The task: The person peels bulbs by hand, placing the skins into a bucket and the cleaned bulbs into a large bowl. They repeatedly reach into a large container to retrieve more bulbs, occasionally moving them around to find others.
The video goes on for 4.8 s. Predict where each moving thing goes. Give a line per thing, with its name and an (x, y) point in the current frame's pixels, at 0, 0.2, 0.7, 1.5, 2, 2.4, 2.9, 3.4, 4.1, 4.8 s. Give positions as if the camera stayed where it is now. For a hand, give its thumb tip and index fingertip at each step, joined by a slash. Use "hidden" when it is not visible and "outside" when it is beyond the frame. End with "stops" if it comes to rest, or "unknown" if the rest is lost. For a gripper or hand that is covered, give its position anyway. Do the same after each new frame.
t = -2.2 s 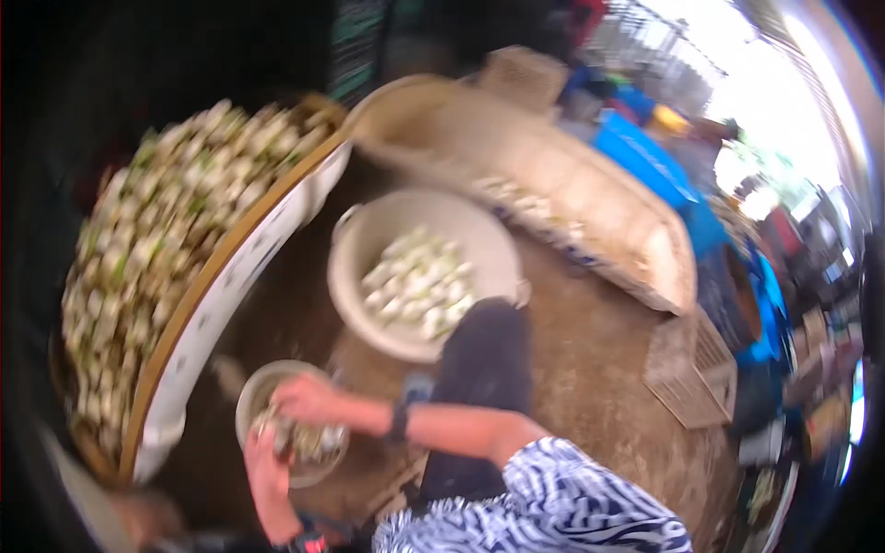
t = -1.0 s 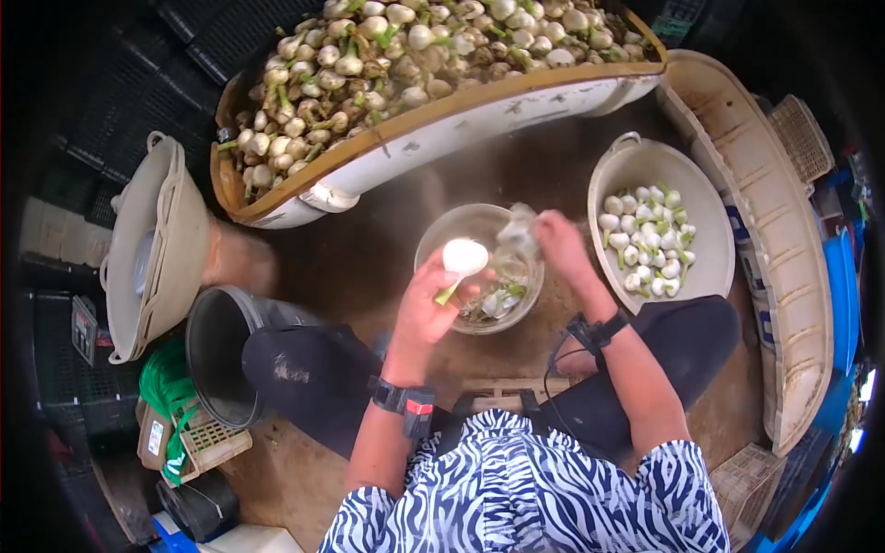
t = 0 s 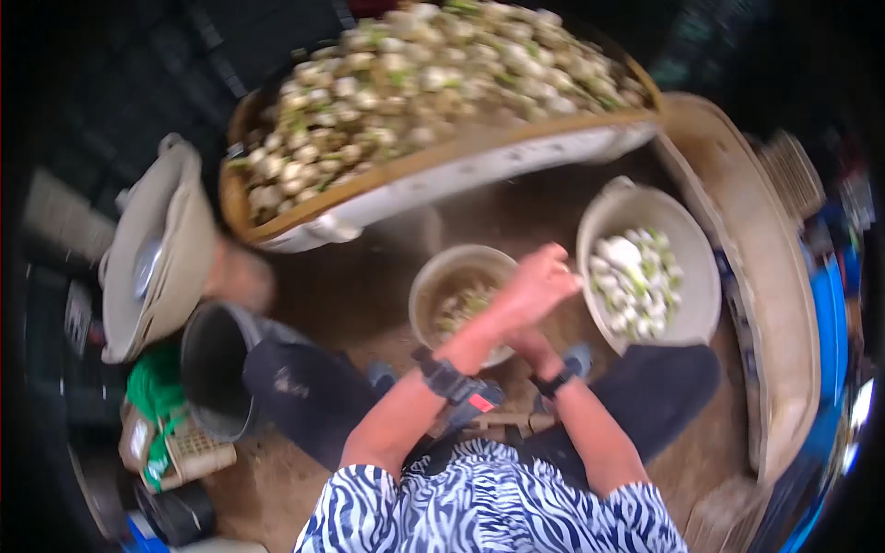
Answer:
white bulb with green stem: hidden hidden hidden (300, 177) (448, 269) (463, 276) (429, 297) (458, 302) (462, 301) (449, 300)
left hand: (576, 280)/(566, 255) (471, 270)/(470, 259) (368, 250)/(373, 243) (321, 237)/(336, 222) (450, 279)/(445, 256) (470, 286)/(455, 263) (416, 299)/(434, 281) (460, 300)/(473, 286) (469, 302)/(471, 286) (451, 320)/(442, 278)
right hand: (504, 293)/(484, 286) (474, 275)/(473, 250) (292, 173)/(289, 172) (313, 195)/(283, 160) (472, 269)/(472, 264) (489, 276)/(490, 280) (480, 273)/(466, 261) (478, 291)/(479, 289) (480, 286)/(481, 287) (493, 284)/(493, 253)

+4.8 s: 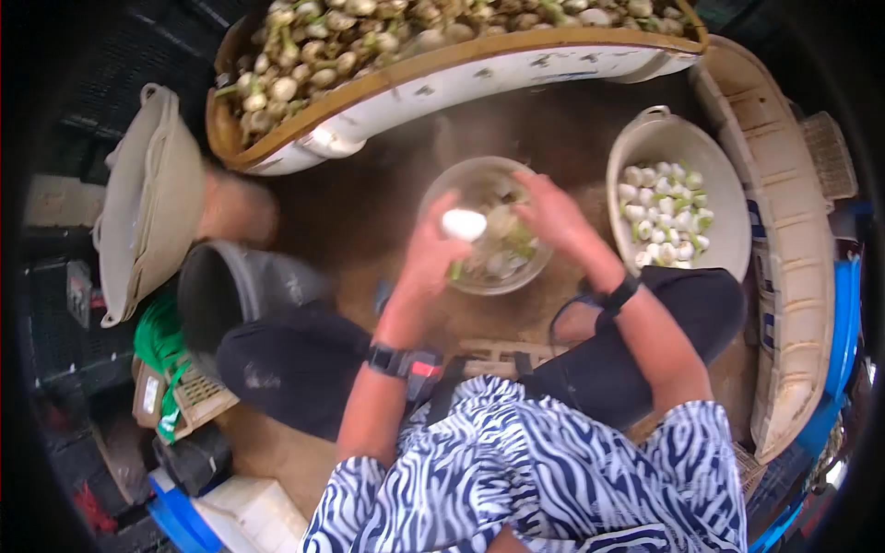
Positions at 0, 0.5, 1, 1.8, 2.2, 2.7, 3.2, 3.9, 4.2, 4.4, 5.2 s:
white bulb with long green stem: hidden hidden hidden (454, 218) (476, 213) (464, 222) (485, 222) (495, 241) (494, 241) (493, 243) (504, 244)
left hand: (466, 248)/(456, 198) (468, 234)/(445, 189) (378, 199)/(380, 186) (457, 222)/(455, 197) (482, 219)/(471, 200) (459, 228)/(457, 204) (465, 227)/(485, 201) (500, 240)/(511, 217) (498, 243)/(510, 219) (495, 250)/(508, 223) (518, 258)/(511, 221)
right hand: (516, 208)/(517, 173) (607, 141)/(614, 136) (286, 138)/(295, 132) (483, 220)/(479, 205) (506, 213)/(507, 218) (517, 214)/(509, 200) (552, 202)/(550, 192) (529, 236)/(521, 229) (524, 255)/(525, 249) (517, 251)/(525, 249) (528, 222)/(526, 230)

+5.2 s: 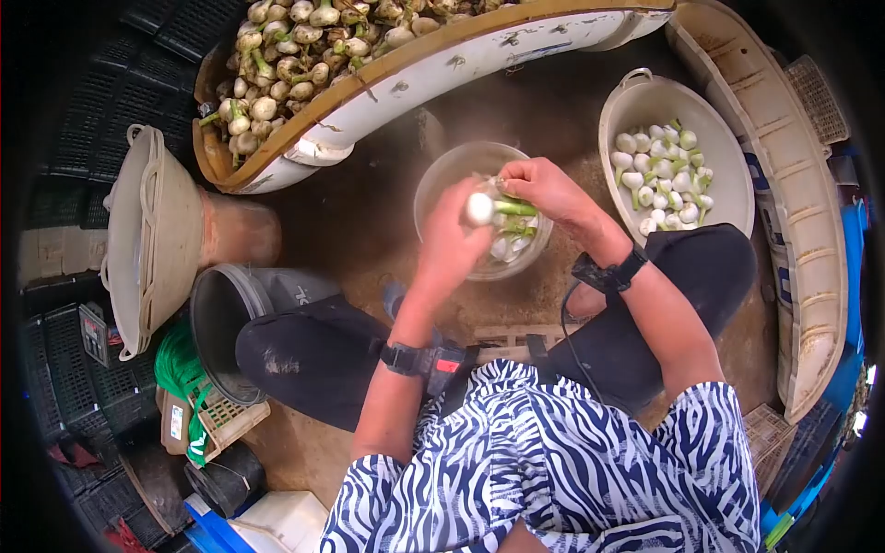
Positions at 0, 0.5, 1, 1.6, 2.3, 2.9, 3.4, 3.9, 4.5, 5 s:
white bulb with long green stem: (480, 209) (481, 211) (460, 202) (480, 206) hidden hidden hidden hidden hidden hidden
small brown scrap of bulb skin: hidden hidden hidden hidden hidden (668, 132) (687, 142) (569, 74) hidden hidden
left hand: (494, 220)/(483, 184) (493, 219)/(500, 189) (441, 189)/(469, 179) (469, 190)/(490, 177) (163, 293)/(157, 283) (358, 114)/(356, 111) (374, 158)/(379, 144) (382, 159)/(387, 144) (352, 166)/(361, 151) (345, 131)/(349, 115)
right hand: (503, 186)/(503, 195) (515, 162)/(503, 168) (507, 187)/(507, 177) (516, 175)/(519, 178) (540, 56)/(542, 64) (669, 129)/(672, 135) (688, 147)/(690, 147) (579, 67)/(573, 69) (364, 15)/(354, 16) (355, 62)/(331, 42)

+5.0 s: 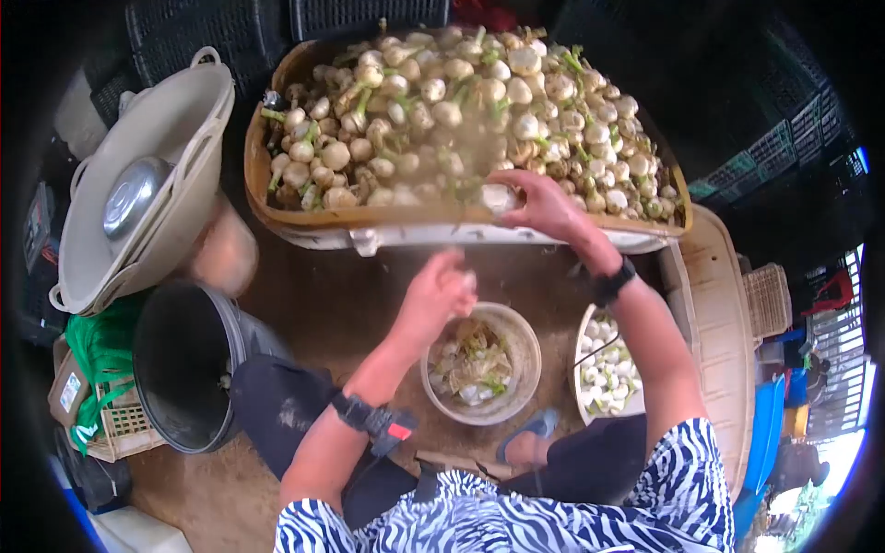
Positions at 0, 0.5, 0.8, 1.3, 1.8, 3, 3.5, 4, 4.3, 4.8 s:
white bulb with green stem: (499, 198) (522, 333) (525, 350) (523, 359) (527, 380) (520, 383) (519, 373) (507, 374) (512, 371) (551, 339)
left hand: (468, 282)/(464, 258) (528, 345)/(523, 317) (530, 363)/(525, 342) (529, 367)/(520, 346) (526, 391)/(531, 366) (525, 396)/(527, 355) (527, 390)/(523, 362) (518, 393)/(505, 344) (518, 385)/(513, 344) (558, 348)/(553, 327)
right hand: (503, 218)/(491, 178) (547, 340)/(544, 332) (544, 358)/(545, 356) (546, 362)/(541, 357) (559, 338)/(562, 341) (533, 379)/(531, 377) (541, 359)/(541, 360) (540, 348)/(533, 349) (533, 365)/(525, 358) (515, 363)/(510, 353)

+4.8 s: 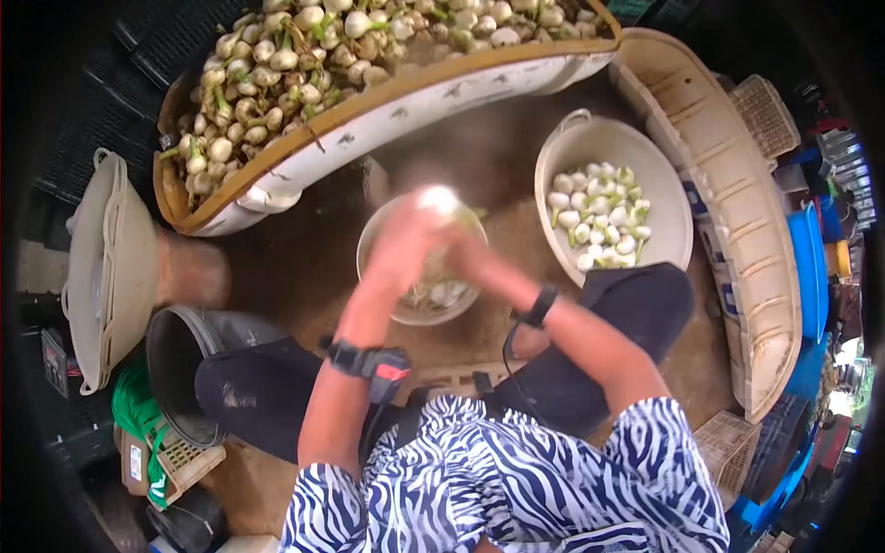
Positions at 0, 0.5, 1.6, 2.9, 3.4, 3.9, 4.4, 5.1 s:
white bulb with green stem: hidden hidden hidden (398, 227) (376, 268) (399, 265) (391, 250) (388, 266)
left hand: (441, 209)/(445, 190) (335, 212)/(340, 201) (292, 219)/(296, 207) (404, 238)/(392, 218) (367, 267)/(382, 245) (408, 278)/(400, 231) (403, 259)/(395, 237) (391, 271)/(403, 245)
right hand: (449, 247)/(443, 238) (302, 101)/(298, 96) (290, 133)/(298, 134) (429, 213)/(425, 212) (414, 255)/(397, 245) (414, 247)/(413, 246) (415, 252)/(415, 252) (444, 205)/(443, 201)

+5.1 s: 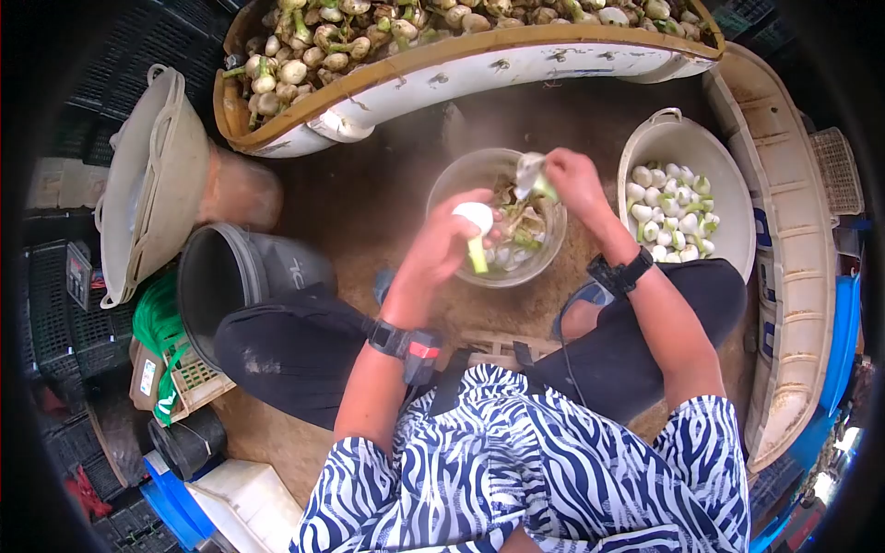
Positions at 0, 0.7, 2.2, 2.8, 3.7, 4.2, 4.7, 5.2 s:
white bulb with green stem: hidden hidden (482, 193) (493, 207) (484, 219) (504, 221) (517, 215) (492, 224)
left hand: (476, 224)/(491, 200) (501, 225)/(498, 195) (491, 204)/(473, 176) (495, 219)/(488, 192) (481, 226)/(495, 184) (498, 234)/(518, 188) (548, 219)/(553, 189) (479, 218)/(503, 201)
right hand: (539, 170)/(537, 166) (592, 90)/(594, 90) (515, 197)/(517, 197) (535, 188)/(538, 194) (513, 215)/(506, 202) (528, 220)/(531, 213) (534, 205)/(540, 201) (581, 172)/(572, 178)

